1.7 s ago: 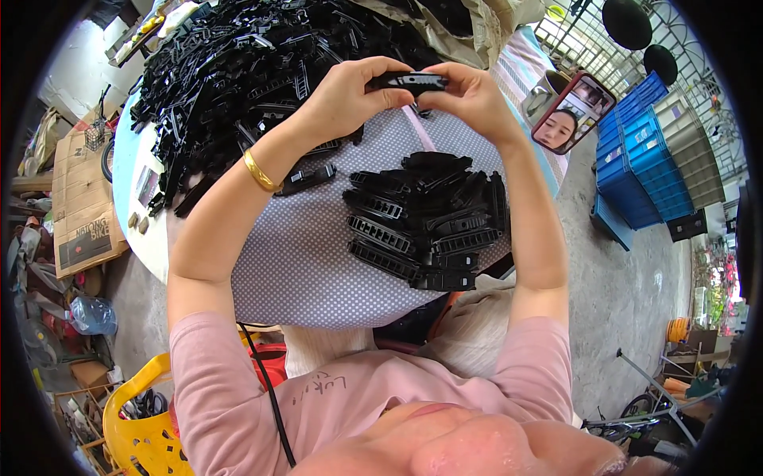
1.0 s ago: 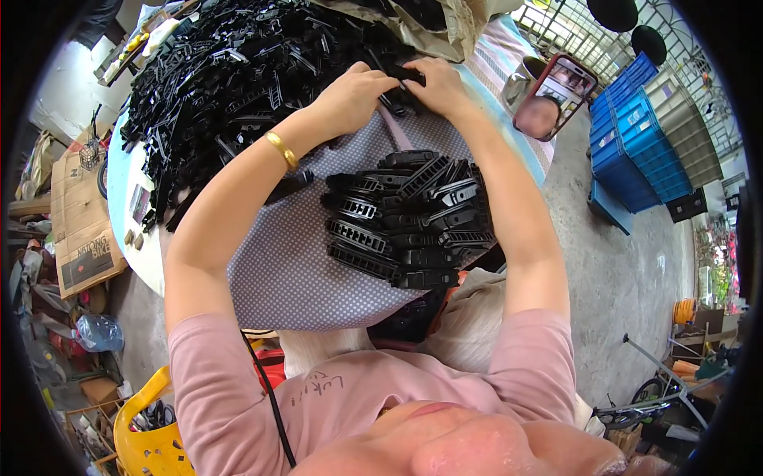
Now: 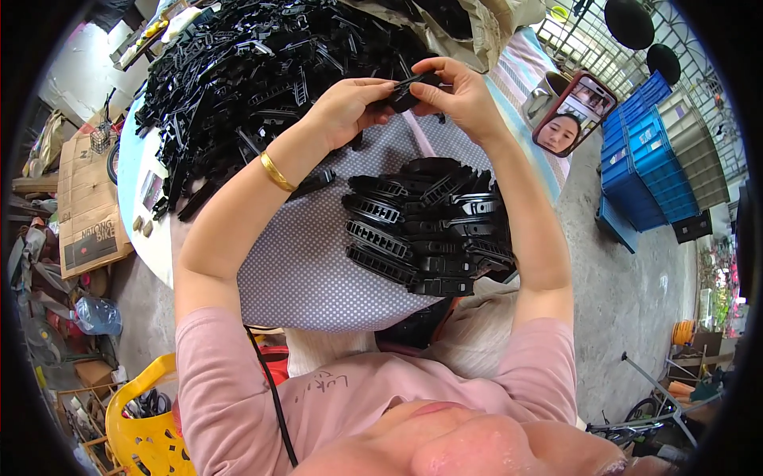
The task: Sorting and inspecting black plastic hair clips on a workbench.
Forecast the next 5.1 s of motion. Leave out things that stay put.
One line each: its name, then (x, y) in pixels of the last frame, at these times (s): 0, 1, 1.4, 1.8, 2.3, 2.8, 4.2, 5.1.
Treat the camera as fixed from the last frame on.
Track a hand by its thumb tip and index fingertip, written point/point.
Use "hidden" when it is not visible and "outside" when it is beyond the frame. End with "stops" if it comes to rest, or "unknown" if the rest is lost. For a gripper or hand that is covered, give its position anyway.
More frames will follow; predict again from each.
black plastic hair clip: (403, 95) (404, 97) (405, 92) (404, 83) (436, 153) hidden hidden hidden
black plastic hair clip: hidden hidden hidden hidden hidden (430, 92) (376, 81) (392, 86)
left hand: (385, 77)/(398, 87) (394, 115)/(399, 85) (394, 105)/(400, 79) (400, 103)/(404, 79) (421, 139)/(429, 134) (421, 102)/(430, 85) (350, 67)/(369, 74) (378, 100)/(381, 74)
right hand: (413, 87)/(412, 68) (407, 121)/(407, 81) (405, 117)/(407, 82) (419, 96)/(419, 74) (425, 72)/(422, 45) (441, 65)/(449, 50) (399, 87)/(388, 63) (399, 106)/(398, 75)

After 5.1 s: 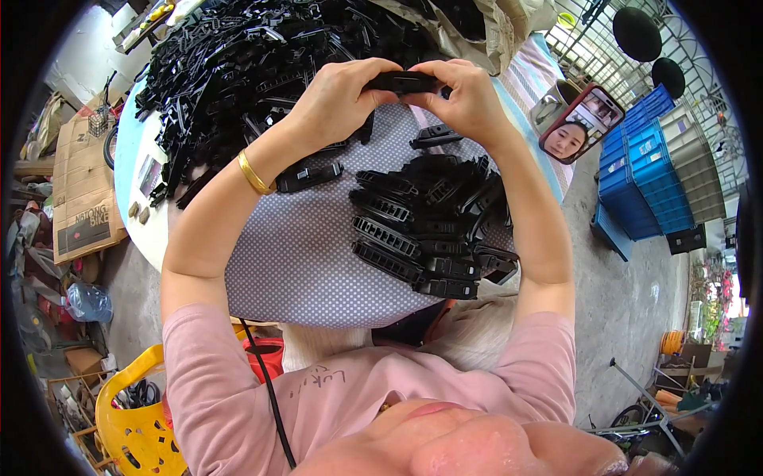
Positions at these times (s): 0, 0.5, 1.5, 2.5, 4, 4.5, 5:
black plastic hair clip: hidden hidden (386, 68) (402, 82) hidden hidden hidden
black plastic hair clip: hidden hidden hidden hidden hidden (405, 92) (399, 70)
left hand: (391, 95)/(395, 70) (433, 153)/(441, 133) (386, 92)/(384, 62) (377, 92)/(388, 78) (413, 103)/(432, 87) (413, 94)/(410, 88) (399, 85)/(398, 62)
right hand: (410, 103)/(411, 71) (438, 82)/(454, 69) (440, 61)/(426, 45) (398, 93)/(400, 73) (442, 79)/(424, 63) (441, 77)/(449, 70) (425, 68)/(412, 56)

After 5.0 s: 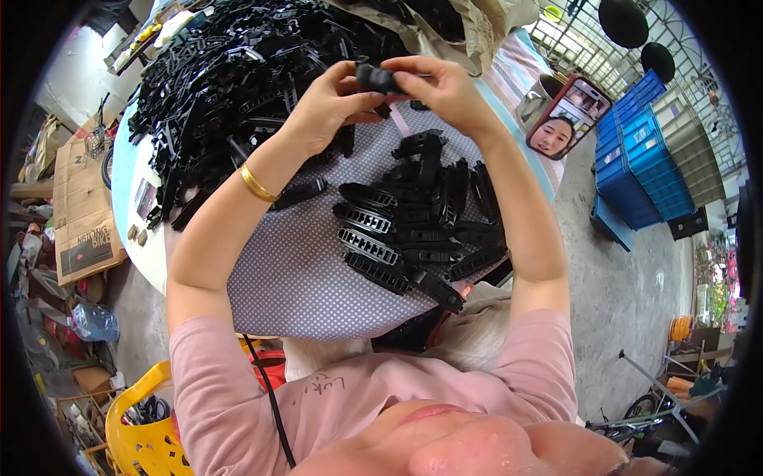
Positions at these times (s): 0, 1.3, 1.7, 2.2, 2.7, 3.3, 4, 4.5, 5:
black plastic hair clip: (374, 80) (381, 66) (394, 138) hidden hidden hidden hidden hidden hidden
bunch of black hair clips: (418, 228) (418, 228) (418, 228) (441, 243) (476, 274) hidden hidden hidden hidden
left hand: (376, 95)/(374, 71) (376, 79)/(375, 57) (390, 151)/(389, 123) (420, 293)/(414, 201) (450, 328)/(491, 273) (428, 344)/(454, 326) (415, 339)/(433, 311) (414, 341)/(426, 320) (421, 345)/(446, 328)
right hand: (399, 75)/(387, 64) (390, 94)/(390, 66) (421, 97)/(401, 107) (440, 189)/(411, 164) (501, 258)/(488, 220) (495, 228)/(478, 197) (382, 45)/(391, 42) (354, 18)/(358, 10) (324, 26)/(312, 19)

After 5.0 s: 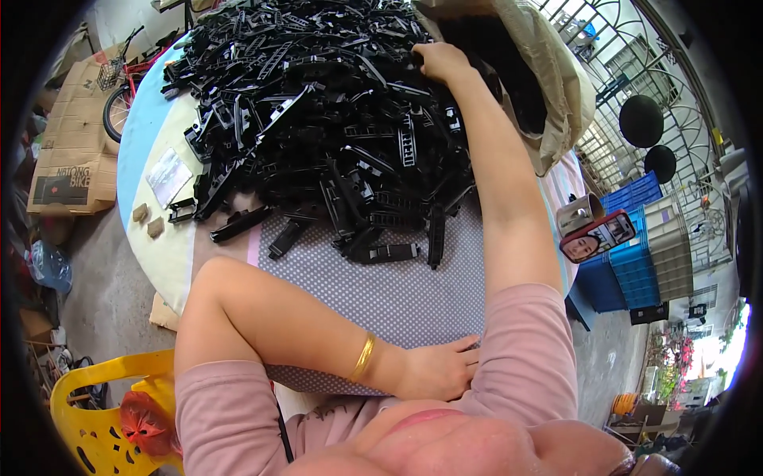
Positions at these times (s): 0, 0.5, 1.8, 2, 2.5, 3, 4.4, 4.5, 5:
black plastic hair clip: hidden hidden (475, 209) (483, 208) (484, 200) (484, 211) (473, 296) stops
black plastic hair clip: hidden hidden hidden hidden hidden hidden (497, 202) (497, 203) (493, 217)
left hand: (455, 404)/(474, 391) (460, 370)/(478, 345) (464, 209)/(468, 189) (460, 206)/(466, 182) (458, 205)/(462, 167) (448, 209)/(467, 182) (470, 188)/(478, 172) (470, 195)/(475, 173) (473, 204)/(469, 174)
right hand: (418, 66)/(407, 52) (492, 152)/(500, 137) (495, 196)/(482, 197) (501, 193)/(485, 194) (477, 204)/(480, 197) (465, 228)/(475, 193) (504, 205)/(507, 174) (492, 207)/(497, 178) (477, 215)/(489, 188)

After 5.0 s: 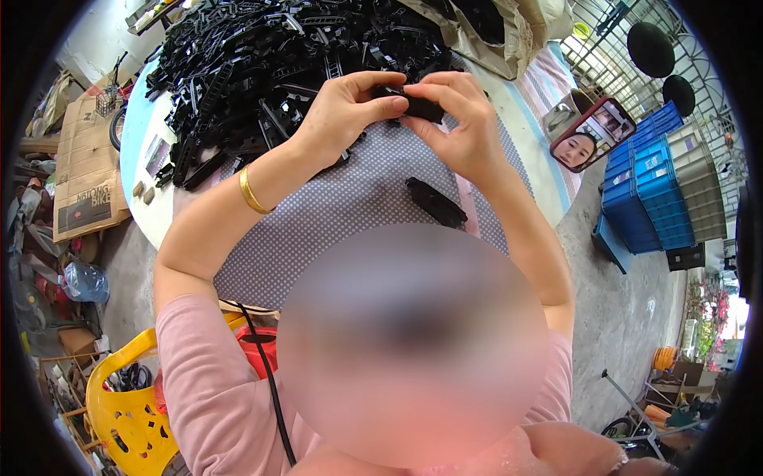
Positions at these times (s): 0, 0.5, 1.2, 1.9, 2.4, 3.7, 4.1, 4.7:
black plastic hair clip: (409, 104) (407, 105) (455, 189) stops
black plastic hair clip: hidden hidden hidden (384, 91) (406, 99) (409, 104) (431, 193) (432, 200)
small black clip part: hidden hidden (460, 127) (460, 127) hidden hidden (455, 125) (405, 104)
left hand: (402, 103)/(400, 79) (400, 118)/(403, 91) (394, 107)/(383, 83) (364, 95)/(376, 75) (390, 87)/(408, 90) (401, 118)/(407, 91) (422, 208)/(434, 177) (367, 82)/(372, 67)
right hand: (412, 114)/(415, 83) (415, 129)/(416, 107) (476, 110)/(467, 102) (462, 99)/(464, 85) (419, 101)/(420, 75) (425, 129)/(424, 90) (465, 136)/(460, 121) (425, 123)/(403, 109)

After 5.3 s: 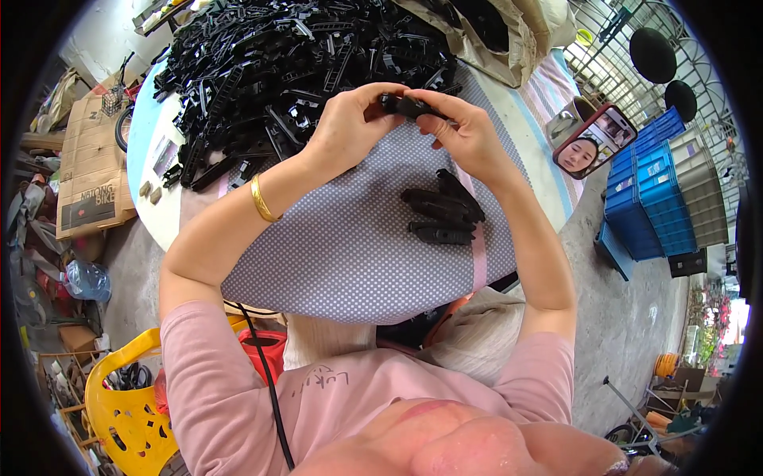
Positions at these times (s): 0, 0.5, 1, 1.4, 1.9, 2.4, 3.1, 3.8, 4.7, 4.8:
black plastic hair clip: (404, 106) (405, 110) (415, 116) (445, 181) (451, 204) (454, 207) (440, 199) stops
black plastic hair clip: hidden hidden hidden hidden hidden hidden hidden (404, 111) (417, 129) (419, 129)
handful of black clip parts: hidden hidden hidden hidden hidden (433, 11) (463, 82) hidden hidden hidden
left hand: (395, 118)/(400, 93) (403, 125)/(402, 93) (406, 130)/(409, 104) (433, 195)/(435, 173) (438, 224)/(442, 188) (438, 230)/(444, 198) (384, 113)/(389, 92) (391, 83)/(411, 95) (401, 141)/(414, 114) (403, 140)/(413, 115)
right hand: (419, 120)/(411, 93) (417, 124)/(414, 94) (422, 139)/(426, 109) (466, 75)/(457, 69) (428, 6)/outside (424, 16)/(441, 11) (454, 77)/(461, 92) (437, 106)/(421, 99) (421, 151)/(424, 113) (419, 150)/(427, 115)

